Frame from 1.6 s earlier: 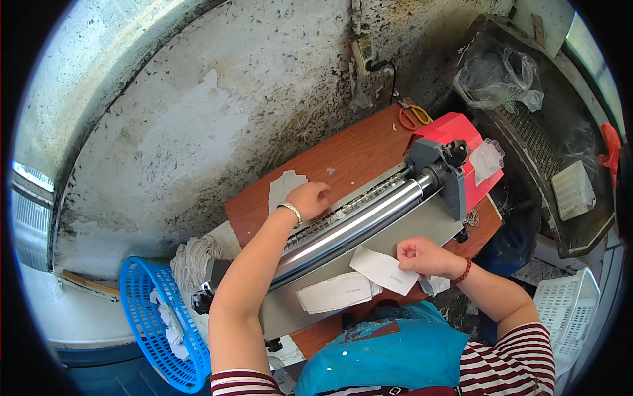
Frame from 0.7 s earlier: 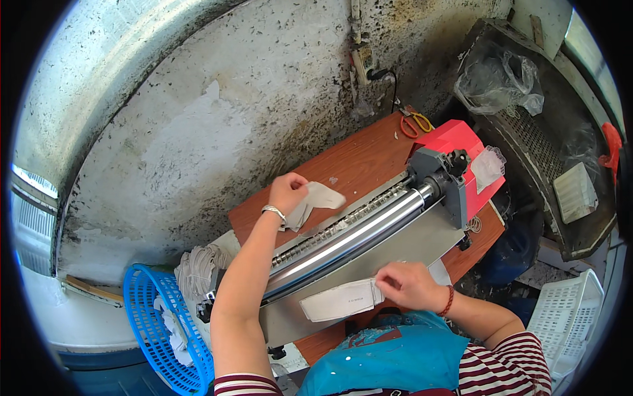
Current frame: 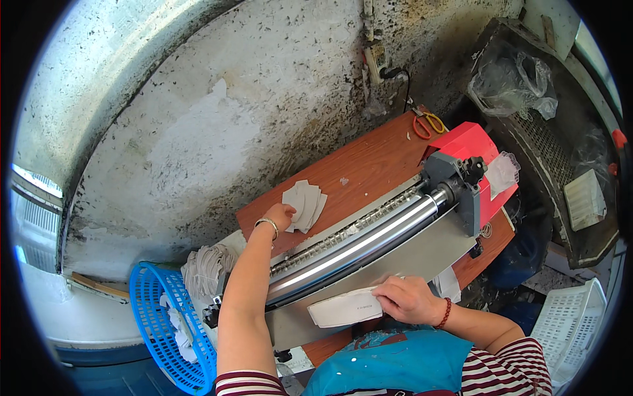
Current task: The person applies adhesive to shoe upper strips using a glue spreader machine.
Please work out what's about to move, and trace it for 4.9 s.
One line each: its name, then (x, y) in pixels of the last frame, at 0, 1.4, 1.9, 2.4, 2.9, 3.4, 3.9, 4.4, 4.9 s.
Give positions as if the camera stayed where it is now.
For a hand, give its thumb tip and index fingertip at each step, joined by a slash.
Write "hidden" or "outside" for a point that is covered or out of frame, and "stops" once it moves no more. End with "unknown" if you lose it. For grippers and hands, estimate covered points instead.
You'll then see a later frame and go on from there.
light grey shoe upper strip: (295, 205) (294, 208) (294, 210) (294, 213) (291, 217) (324, 238) (335, 297) (347, 307) (339, 306)
left hand: (289, 220)/(296, 212) (294, 218)/(290, 208) (286, 213)/(285, 208) (292, 216)/(289, 210) (286, 210)/(279, 210) (297, 223)/(303, 221) (301, 282)/(312, 284) (319, 299)/(326, 299) (310, 298)/(318, 297)
right hand: (382, 298)/(379, 292) (382, 299)/(379, 295) (382, 300)/(376, 295) (381, 301)/(376, 297) (380, 299)/(376, 295) (390, 285)/(390, 261) (367, 312)/(364, 296) (375, 305)/(369, 297) (367, 304)/(361, 299)

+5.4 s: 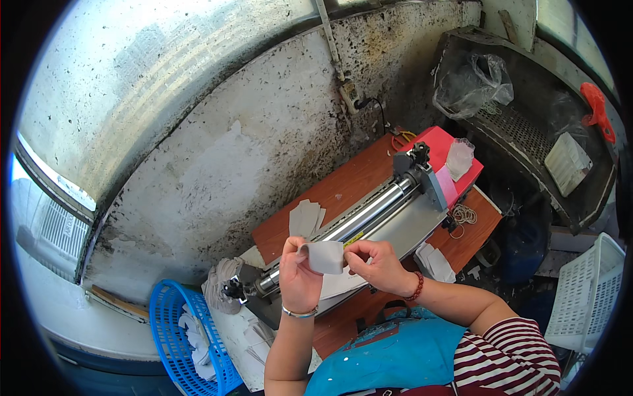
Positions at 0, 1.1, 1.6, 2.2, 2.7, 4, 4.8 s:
light grey shoe upper strip: (323, 256) (322, 245) (350, 262) (351, 259) (355, 258) (297, 229) (298, 228)
left hand: (302, 252)/(302, 249) (301, 248)/(297, 226) (342, 269)/(336, 236) (345, 261)/(349, 247) (344, 264)/(346, 258) (289, 225)/(293, 229) (296, 226)/(290, 220)
right hand: (348, 256)/(344, 259) (357, 262)/(350, 264) (361, 252)/(353, 250) (360, 247)/(352, 231) (360, 238)/(355, 240) (390, 248)/(383, 246) (390, 249)/(385, 247)

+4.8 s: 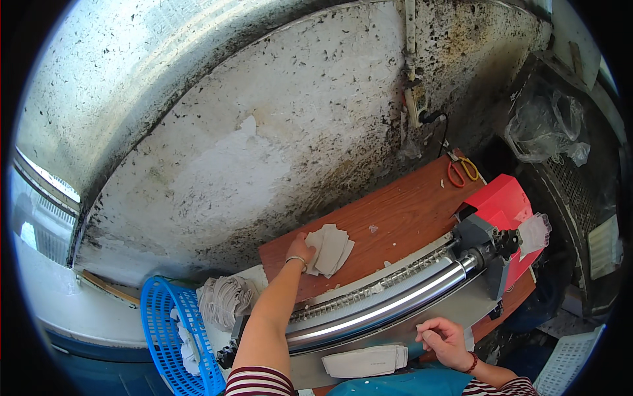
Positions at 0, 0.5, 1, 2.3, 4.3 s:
left hand: (312, 246)/(307, 236) (307, 248)/(298, 235) (309, 269)/(297, 250) (310, 258)/(315, 255) (307, 257)/(308, 254)

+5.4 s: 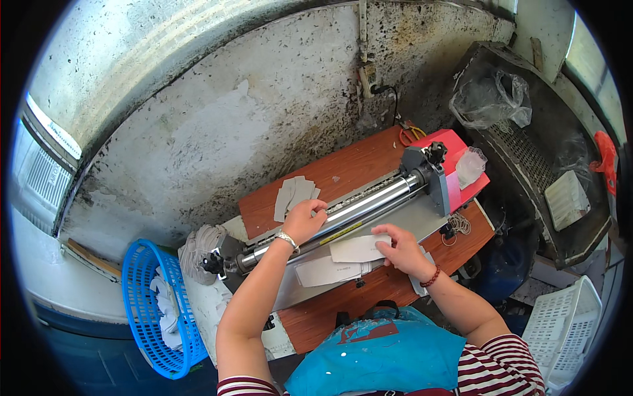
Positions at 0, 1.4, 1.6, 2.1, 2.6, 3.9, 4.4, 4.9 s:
light grey shoe upper strip: (360, 248) (307, 189) (289, 173) (288, 195) (289, 195) hidden hidden hidden
light grey shoe upper strip: (327, 272) (327, 272) (327, 272) (327, 272) (327, 272) (345, 262) (344, 263) (365, 254)
left hand: (323, 213)/(325, 207) (304, 182)/(304, 182) (286, 176)/(286, 177) (288, 211)/(292, 211) (289, 210)/(293, 208) (314, 204)/(316, 199) (319, 208)/(322, 201) (326, 209)/(330, 202)
right hand: (378, 245)/(375, 238) (380, 248)/(375, 242) (381, 250)/(376, 242) (379, 248)/(375, 238) (360, 273)/(356, 260) (372, 263)/(369, 247) (367, 259)/(364, 250) (383, 248)/(384, 247)

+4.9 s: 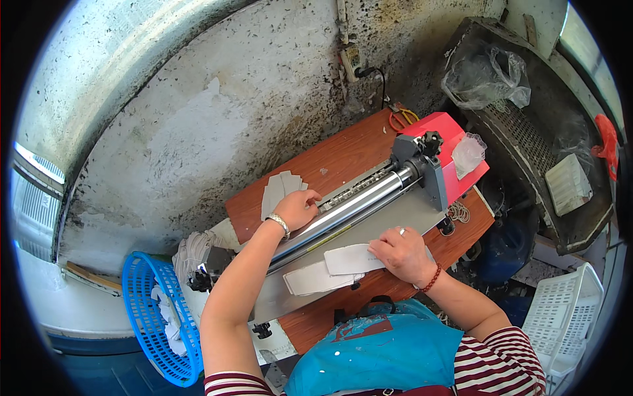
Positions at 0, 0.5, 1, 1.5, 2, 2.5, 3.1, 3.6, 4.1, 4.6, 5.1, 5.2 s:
light grey shoe upper strip: (357, 258) (375, 249) (337, 193) (276, 182) (276, 187) (275, 184) hidden hidden hidden hidden hidden hidden
light grey shoe upper strip: hidden (355, 261) (360, 258) (358, 262) (373, 240) (371, 237) (314, 179) (277, 190) stops
light grey shoe upper strip: hidden (318, 278) (318, 278) (318, 278) (318, 278) (318, 278) (318, 278) (345, 262) (360, 235) (357, 231) (356, 228) (355, 223)
left hand: (314, 208)/(318, 200) (324, 205)/(326, 201) (314, 186)/(315, 184) (276, 189)/(276, 190) (284, 203)/(286, 201) (296, 195)/(298, 196) (292, 181)/(294, 177) (284, 208)/(283, 206) (330, 207)/(326, 205) (332, 212)/(329, 207) stops
right hand: (376, 249)/(378, 248) (389, 233)/(393, 237) (380, 251)/(384, 240) (377, 277)/(368, 262) (393, 255)/(385, 246) (387, 252)/(380, 245) (349, 272)/(345, 259) (373, 255)/(371, 251) (392, 233)/(390, 227) (381, 246)/(377, 240) (372, 250)/(371, 243) (369, 247)/(369, 241)

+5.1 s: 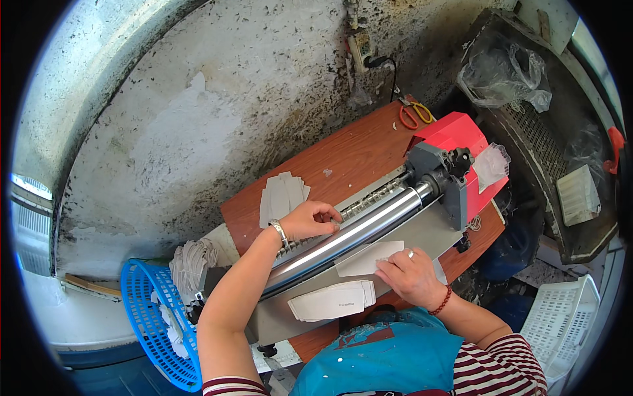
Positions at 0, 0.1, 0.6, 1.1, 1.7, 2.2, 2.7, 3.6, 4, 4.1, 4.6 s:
light grey shoe upper strip: (370, 258) (369, 253) (292, 171) (275, 194) (273, 204) stops
light grey shoe upper strip: (327, 301) (327, 301) (327, 301) (327, 301) (327, 301) (327, 301) (332, 302) (389, 270) (384, 270) (384, 270) (378, 254)
left hand: (337, 229)/(339, 222) (337, 228)/(340, 221) (280, 181)/(280, 176) (279, 217)/(279, 211) (305, 208)/(306, 200) (316, 213)/(316, 204) (317, 214)/(319, 205) (344, 216)/(346, 210) stops
right hand: (383, 272)/(382, 265) (380, 268)/(380, 263) (376, 275)/(374, 270) (363, 295)/(359, 281) (356, 296)/(352, 287) (352, 297)/(352, 293) (363, 289)/(354, 281) (410, 259)/(404, 254) (395, 281)/(395, 271) (394, 284)/(393, 274) (389, 269)/(385, 264)

